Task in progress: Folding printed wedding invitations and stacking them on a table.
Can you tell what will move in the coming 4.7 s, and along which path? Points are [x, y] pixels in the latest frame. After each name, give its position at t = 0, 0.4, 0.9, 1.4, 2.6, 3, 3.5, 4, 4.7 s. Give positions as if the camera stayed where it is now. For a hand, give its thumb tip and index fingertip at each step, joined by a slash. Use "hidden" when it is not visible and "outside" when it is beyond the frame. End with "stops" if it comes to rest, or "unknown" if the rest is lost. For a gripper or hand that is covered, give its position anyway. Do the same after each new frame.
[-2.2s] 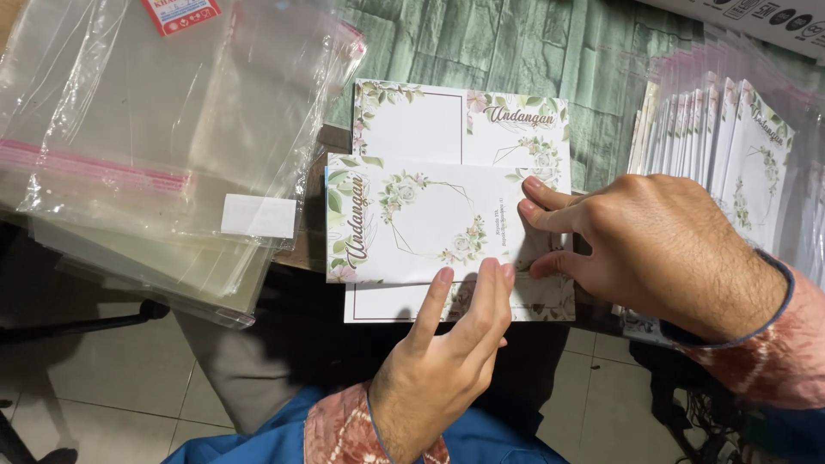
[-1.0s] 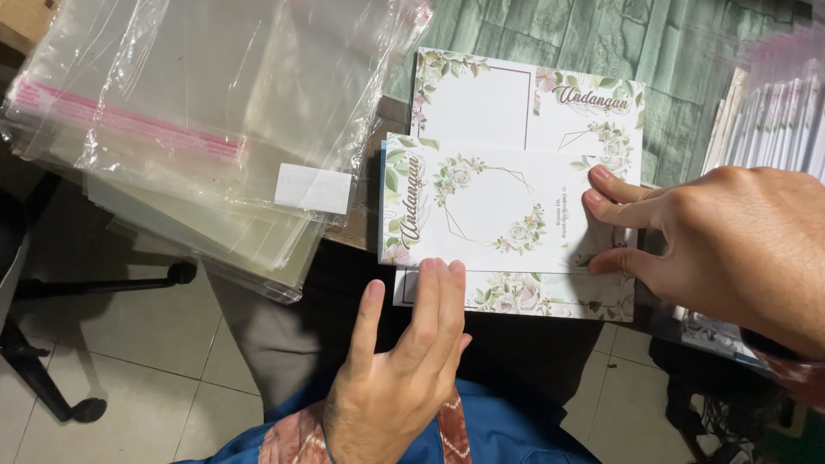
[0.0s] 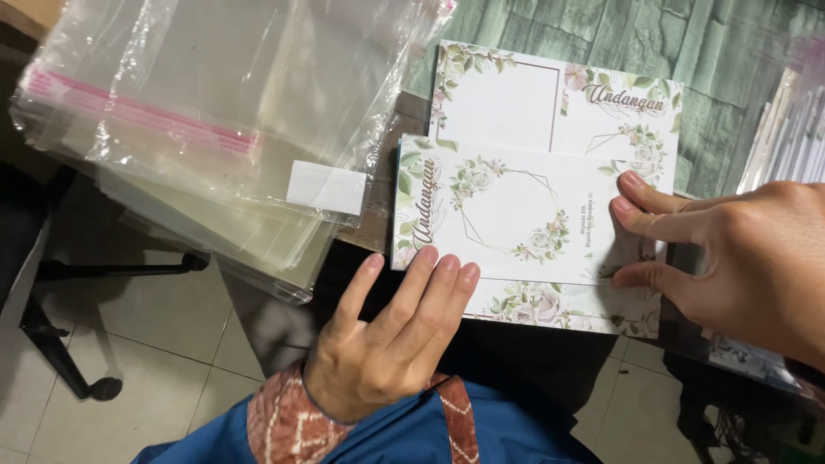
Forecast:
floral wedding invitation: [520, 215] [517, 212] [520, 215] [519, 215] [522, 224] [526, 243] [553, 199] stops
left hand: [446, 297]/[472, 268] [433, 294]/[449, 270] [391, 278]/[410, 260] [396, 297]/[397, 276] [379, 310]/[388, 286] [414, 348]/[424, 321] [457, 323]/[462, 267] [432, 316]/[461, 281] [451, 329]/[465, 284]
right hand: [623, 267]/[620, 204] [619, 273]/[615, 204] [617, 265]/[616, 202] [619, 262]/[618, 207] [578, 296]/[592, 298] [516, 329]/[515, 285] [470, 337]/[480, 271] [573, 286]/[589, 295] [530, 291]/[551, 276]

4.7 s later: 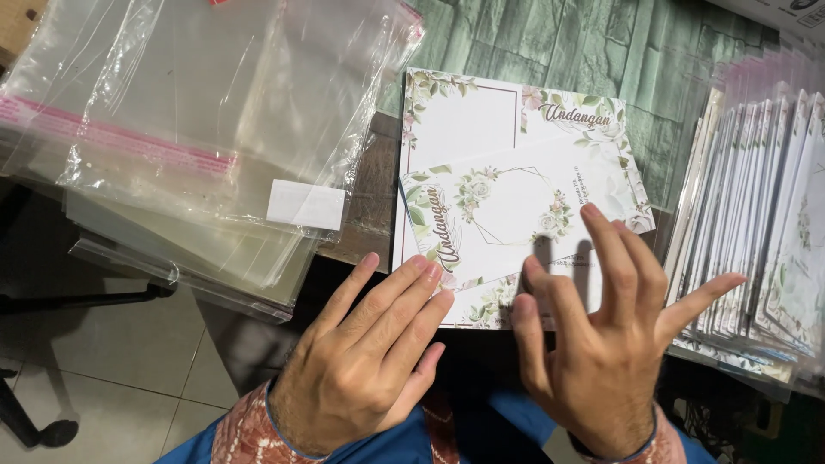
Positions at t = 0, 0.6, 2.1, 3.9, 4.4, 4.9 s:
floral wedding invitation: [526, 213] [529, 212] [486, 217] hidden [598, 331] [591, 352]
clear plastic sleeve: hidden hidden hidden [302, 233] [400, 334] [472, 356]
left hand: [439, 338]/[451, 294] [447, 339]/[444, 295] [418, 331]/[452, 285] [273, 296]/[301, 253] outside outside
right hand: [511, 297]/[530, 283] [590, 259]/[605, 277] [610, 263]/[620, 280] unknown

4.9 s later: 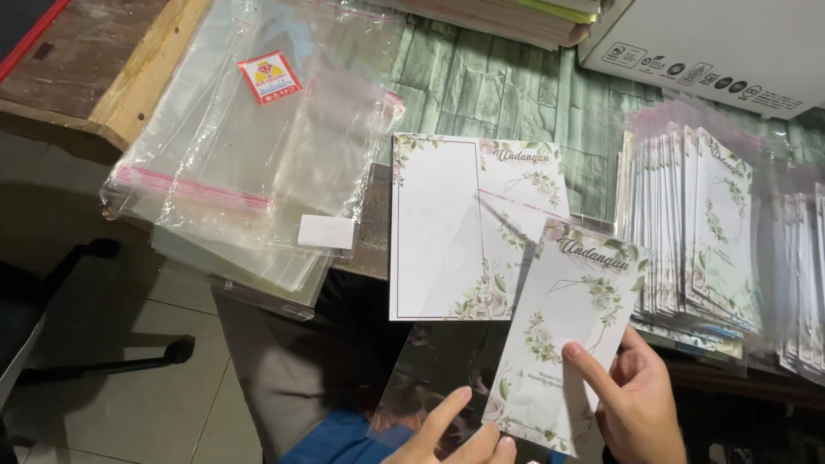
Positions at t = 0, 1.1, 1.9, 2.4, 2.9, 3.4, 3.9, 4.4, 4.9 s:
floral wedding invitation: [567, 335] [796, 179] [670, 129] [645, 156] [624, 159] [589, 188] [511, 287] [505, 300] [731, 299]
clear plastic sleeve: [464, 335] [501, 319] [536, 300] [560, 287] [555, 263] [566, 266] [546, 298] [539, 298] [761, 287]
left hand: outside/[513, 434] [511, 245]/[531, 237] [540, 231]/[557, 239] [568, 201]/[578, 203] [528, 237]/[514, 161] [515, 246]/[516, 185] [532, 241]/[524, 184] [557, 246]/[572, 225] [796, 199]/[805, 159]
right hand: [572, 347]/[577, 310] outside/[813, 178] [681, 149]/[671, 108] [645, 170]/[630, 137] [630, 187]/[676, 195] [685, 167]/[705, 107] [714, 155]/[636, 221] [692, 241]/[618, 259] [813, 384]/[745, 302]

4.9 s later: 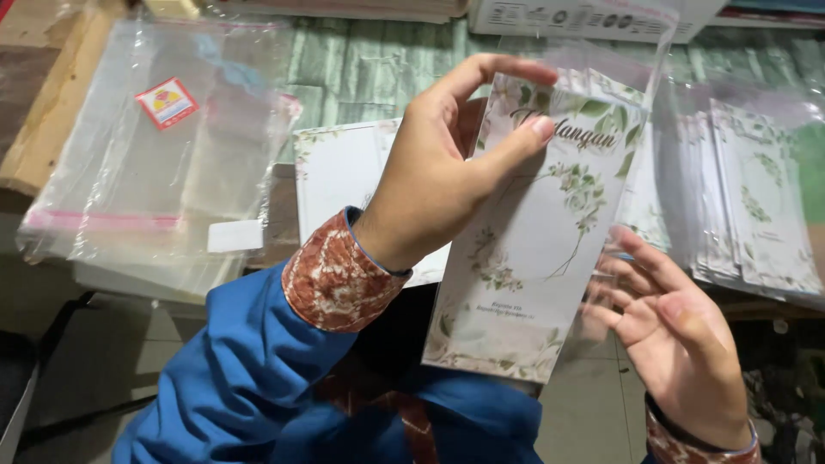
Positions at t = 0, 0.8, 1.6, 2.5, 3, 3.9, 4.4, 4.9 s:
floral wedding invitation: [531, 229] outside [810, 193] hidden hidden hidden hidden hidden
clear plastic sleeve: [552, 213] outside outside hidden hidden hidden hidden hidden
floral wedding invitation: [367, 200] [367, 200] [367, 200] [367, 200] [394, 218] [485, 213] [452, 356] [440, 387]
left hand: [553, 125]/[556, 87] outside/[800, 45] [783, 298]/[793, 233] [245, 281]/[201, 225] [336, 305]/[340, 289] [389, 388]/[382, 344] [300, 298]/[314, 244] [334, 414]/[337, 359]
right hand: [668, 295]/[624, 232] [816, 283]/[815, 257] [797, 280]/[809, 275] [614, 271]/[607, 262] [435, 296]/[422, 267] [542, 283]/[539, 293] [536, 370]/[522, 350] [511, 372]/[522, 376]

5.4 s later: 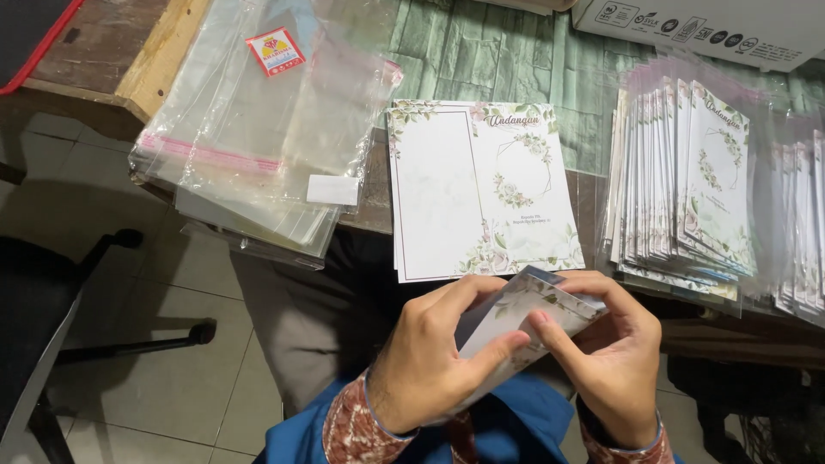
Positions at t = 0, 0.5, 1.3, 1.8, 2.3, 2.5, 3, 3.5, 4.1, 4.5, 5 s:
floral wedding invitation: [509, 338] [498, 344] [497, 344] [495, 348] [494, 357] [507, 338] [518, 318] [520, 321] [518, 321] [496, 302] [483, 235]
left hand: [520, 335]/[504, 294] [494, 302]/[490, 271] [491, 295]/[487, 265] [489, 296]/[486, 268] [498, 311]/[501, 276] [470, 320]/[481, 279] [443, 308]/[453, 279] [445, 309]/[450, 278] [447, 305]/[455, 277] [429, 280]/[440, 256] [419, 213]/[449, 202]
right hand: [537, 311]/[555, 295] [525, 286]/[529, 271] [526, 283]/[529, 278] [528, 286]/[527, 284] [522, 286]/[521, 289] [569, 277]/[572, 273] [622, 264]/[628, 257] [625, 263]/[624, 259] [627, 267]/[629, 262] [603, 256]/[613, 254] [556, 200]/[550, 188]

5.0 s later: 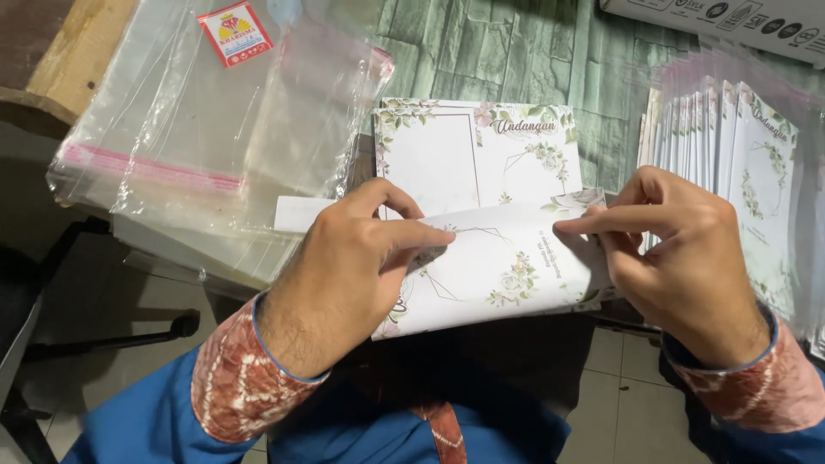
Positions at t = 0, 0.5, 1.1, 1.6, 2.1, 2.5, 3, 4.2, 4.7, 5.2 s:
floral wedding invitation: [487, 267] [480, 236] [474, 222] [471, 227] [473, 225] [473, 222] [474, 220] [468, 213] [481, 225] [472, 210]
left hand: [412, 252]/[450, 242] [436, 225]/[421, 202] [454, 213]/[446, 200] [439, 239]/[448, 229] [448, 238]/[459, 221] [449, 235]/[460, 216] [454, 225]/[462, 208] [469, 216]/[457, 201] [485, 217]/[461, 193] [484, 235]/[465, 199]
right hand: [577, 233]/[571, 220] [556, 204]/[545, 204] [544, 224]/[538, 192] [547, 213]/[543, 193] stops

